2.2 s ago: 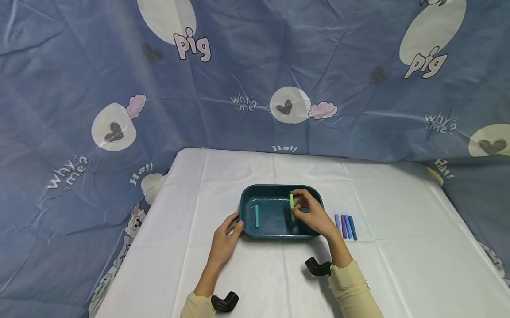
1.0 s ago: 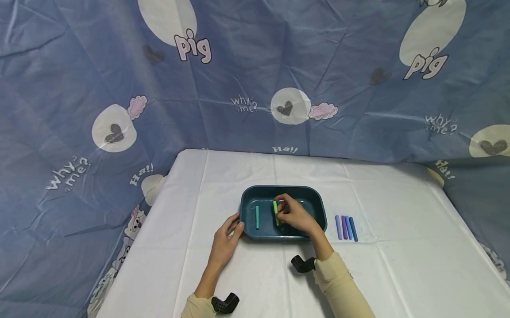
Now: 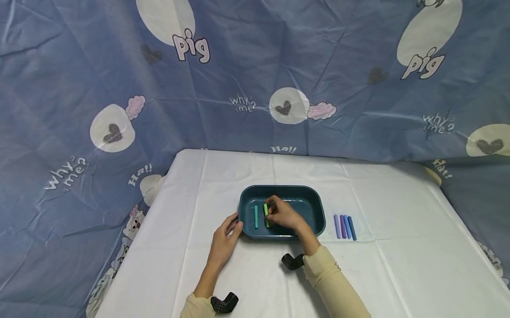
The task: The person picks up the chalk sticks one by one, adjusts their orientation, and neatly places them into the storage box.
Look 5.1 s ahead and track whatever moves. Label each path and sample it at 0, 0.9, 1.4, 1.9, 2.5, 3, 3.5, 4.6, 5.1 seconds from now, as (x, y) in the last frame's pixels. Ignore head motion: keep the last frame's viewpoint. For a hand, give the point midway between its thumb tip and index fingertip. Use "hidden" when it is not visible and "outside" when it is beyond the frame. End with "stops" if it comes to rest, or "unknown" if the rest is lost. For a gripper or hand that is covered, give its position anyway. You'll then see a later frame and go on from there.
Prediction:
right hand: (260, 211) (256, 211) (257, 210) (265, 206) (273, 201) (279, 200) (290, 198) (305, 200) (311, 200)

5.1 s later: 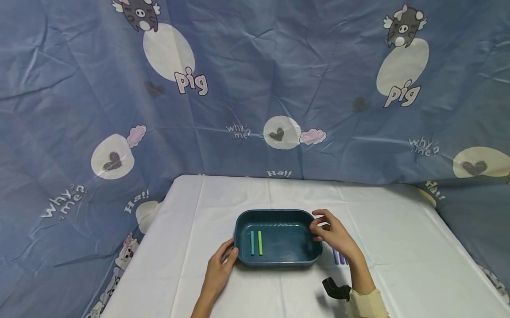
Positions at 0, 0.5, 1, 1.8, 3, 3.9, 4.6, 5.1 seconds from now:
dark blue chalk stick: (349, 251) (349, 251) (349, 251) (349, 251) (349, 251) (353, 252) (352, 245) (348, 239)
right hand: (305, 220) (311, 220) (317, 222) (330, 226) (343, 242) (346, 244) (346, 235) (342, 230)

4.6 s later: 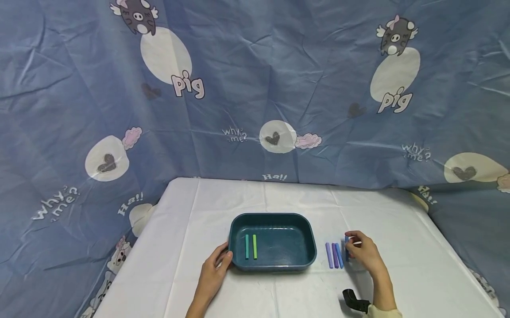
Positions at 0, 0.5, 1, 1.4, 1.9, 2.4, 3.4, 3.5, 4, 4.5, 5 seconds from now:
dark blue chalk stick: (347, 248) (342, 243) (340, 242) (337, 239) (325, 234) (318, 233) (308, 232) (307, 233) (303, 233) (294, 234) (290, 235)
right hand: (340, 239) (337, 234) (334, 232) (330, 230) (318, 225) (311, 225) (302, 223) (301, 223) (296, 223) (288, 225) (283, 227)

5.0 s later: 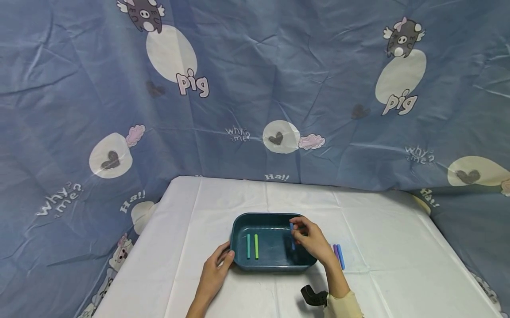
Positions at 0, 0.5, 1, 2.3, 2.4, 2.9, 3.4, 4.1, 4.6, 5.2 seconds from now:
dark blue chalk stick: (292, 236) (286, 237) (283, 239) (271, 240) (271, 240) (267, 244) stops
right hand: (286, 227) (279, 228) (276, 229) (264, 232) (263, 233) (260, 236) (257, 237) (257, 236) (257, 236) (260, 229)

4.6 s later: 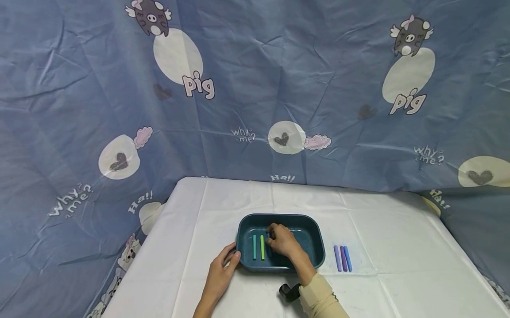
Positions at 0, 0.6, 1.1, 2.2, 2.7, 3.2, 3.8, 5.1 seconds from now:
right hand: (262, 236) (266, 230) (273, 227) (290, 221) (302, 219) (314, 221) (320, 223) (333, 234)

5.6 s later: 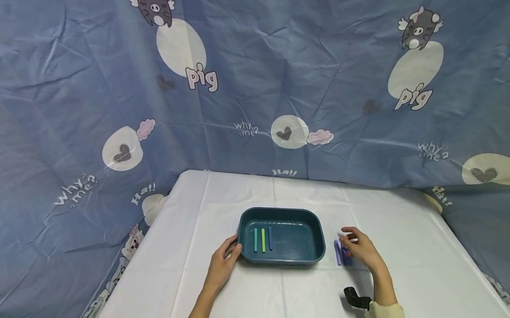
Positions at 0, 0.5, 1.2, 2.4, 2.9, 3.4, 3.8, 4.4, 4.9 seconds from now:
light blue chalk stick: (350, 258) (350, 258) (349, 253) (350, 250) (351, 248) (350, 245) (346, 241) (338, 233) (335, 230)
right hand: (335, 234) (338, 237) (341, 243) (344, 243) (346, 239) (343, 235) (340, 232) (333, 224) (329, 220)

